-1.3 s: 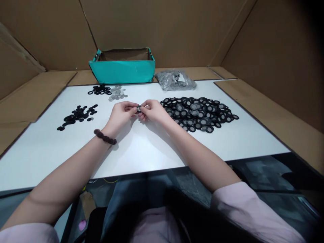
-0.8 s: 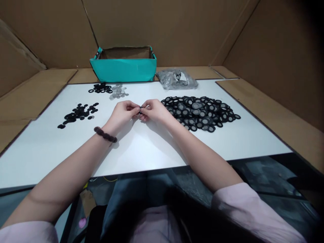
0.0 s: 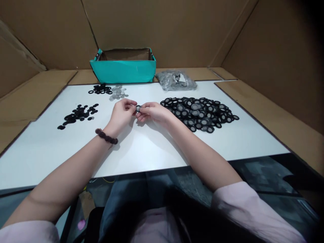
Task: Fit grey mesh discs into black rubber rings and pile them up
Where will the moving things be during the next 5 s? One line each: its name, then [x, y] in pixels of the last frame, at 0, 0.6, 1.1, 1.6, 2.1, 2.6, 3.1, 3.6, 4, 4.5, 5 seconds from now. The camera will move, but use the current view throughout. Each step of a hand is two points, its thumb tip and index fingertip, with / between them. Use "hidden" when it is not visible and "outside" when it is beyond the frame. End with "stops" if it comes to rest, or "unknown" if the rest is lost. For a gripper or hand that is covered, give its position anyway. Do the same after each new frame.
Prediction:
black rubber ring with grey mesh: [138, 109] [138, 109] [138, 105] [139, 104] [139, 104] [139, 102] [139, 102] [173, 98] hidden hidden hidden
black rubber ring: [91, 92] [91, 92] [91, 92] [91, 92] [91, 92] [91, 92] [91, 92] [91, 92] [89, 92] [113, 96] [142, 102]
left hand: [136, 108]/[138, 105] [136, 106]/[139, 104] [136, 103]/[138, 102] [139, 105]/[140, 101] [139, 104]/[139, 102] [140, 104]/[138, 101] [139, 105]/[138, 101] [88, 96]/[88, 94] [90, 96]/[89, 94] [95, 88]/[95, 86] [131, 99]/[132, 100]
right hand: [139, 110]/[138, 112] [138, 109]/[139, 109] [139, 106]/[141, 103] [141, 105]/[141, 102] [137, 106]/[141, 102] [138, 104]/[140, 100] [139, 106]/[139, 101] [173, 100]/[170, 98] [166, 89]/[164, 90] [156, 92]/[153, 93] [144, 103]/[142, 104]

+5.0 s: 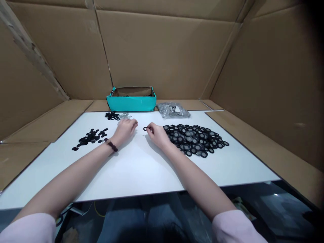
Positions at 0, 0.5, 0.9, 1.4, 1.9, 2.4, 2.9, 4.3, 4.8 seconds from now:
grey mesh disc: hidden hidden [118, 120] [121, 119] [138, 130] [140, 133] [142, 132] stops
left hand: [136, 126]/[137, 127] [118, 123]/[120, 122] [116, 121]/[119, 119] [122, 120]/[122, 119] [139, 129]/[137, 128] [142, 133]/[140, 129] [143, 132]/[140, 133] stops
right hand: [147, 130]/[145, 131] [143, 133]/[142, 134] [143, 133]/[141, 134] [142, 132]/[143, 135] [142, 131]/[144, 132] [141, 134]/[142, 134] [142, 133]/[143, 134] stops

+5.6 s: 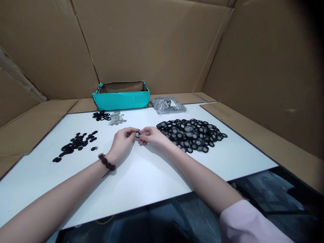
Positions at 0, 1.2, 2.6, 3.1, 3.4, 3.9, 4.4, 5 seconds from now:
left hand: [136, 134]/[139, 132] [140, 133]/[141, 131] [143, 134]/[140, 137] [140, 133]/[142, 132] [142, 133]/[141, 135] [140, 133]/[139, 134] stops

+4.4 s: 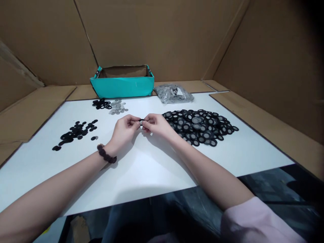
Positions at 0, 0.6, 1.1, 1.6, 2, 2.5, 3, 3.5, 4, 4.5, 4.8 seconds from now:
black rubber ring: [141, 122] [141, 121] [141, 119] [140, 118] [141, 118] [140, 117] [139, 117] [139, 116] [140, 115] [141, 118] [141, 120]
grey mesh disc: [141, 123] [141, 121] [141, 119] [140, 118] [141, 118] [140, 117] [139, 117] [139, 116] [140, 115] [141, 118] [141, 120]
left hand: [141, 122]/[140, 121] [140, 121]/[142, 117] [141, 119]/[142, 115] [140, 118]/[140, 117] [141, 118]/[141, 116] [139, 119]/[139, 121] [139, 120]/[139, 113] [141, 118]/[139, 113] [140, 118]/[140, 112] [140, 120]/[140, 118] [138, 119]/[139, 122]
right hand: [142, 123]/[144, 125] [142, 122]/[143, 123] [142, 119]/[143, 117] [140, 121]/[143, 117] [141, 119]/[141, 116] [142, 118]/[143, 119] [140, 118]/[141, 115] [139, 118]/[141, 114] [139, 119]/[141, 114] [141, 120]/[142, 122] [140, 122]/[141, 123]

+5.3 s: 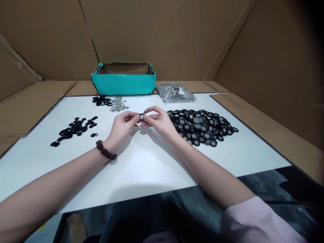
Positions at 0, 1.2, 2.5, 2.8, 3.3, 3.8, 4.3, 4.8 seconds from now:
black rubber ring: [142, 117] [158, 108] [183, 102] [177, 110] [179, 108] [180, 112] hidden hidden
grey mesh disc: [142, 117] [158, 108] [183, 102] [177, 110] [179, 108] [180, 112] hidden hidden
left hand: [142, 115]/[141, 116] [131, 108]/[130, 105] [98, 109]/[98, 103] [97, 108]/[97, 103] [97, 109]/[98, 105] [98, 109]/[94, 105] [93, 104]/[95, 100] [91, 105]/[93, 100]
right hand: [140, 116]/[144, 114] [161, 111]/[156, 107] [183, 102]/[181, 104] [178, 113]/[177, 112] [182, 109]/[179, 106] [183, 109]/[179, 108] [138, 108]/[136, 107] [151, 110]/[149, 110]

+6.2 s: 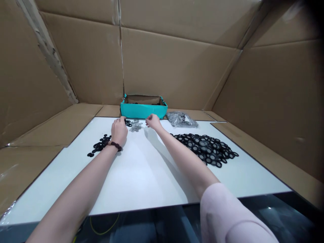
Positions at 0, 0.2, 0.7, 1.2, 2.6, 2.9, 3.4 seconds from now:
black rubber ring: [125, 121] [139, 126] [159, 139] [163, 142] [161, 142] [158, 146] [156, 144]
grey mesh disc: [147, 124] [155, 127] [162, 141] [163, 144] [161, 144] [158, 146] [156, 145]
left hand: [123, 124]/[126, 119] [137, 129]/[141, 123] [158, 142]/[161, 137] [162, 144]/[167, 141] unknown
right hand: [148, 121]/[146, 121] [156, 125]/[155, 124] [162, 143]/[161, 136] [160, 145]/[163, 144] [159, 146]/[160, 146] [158, 148]/[159, 151] [158, 147]/[160, 144]

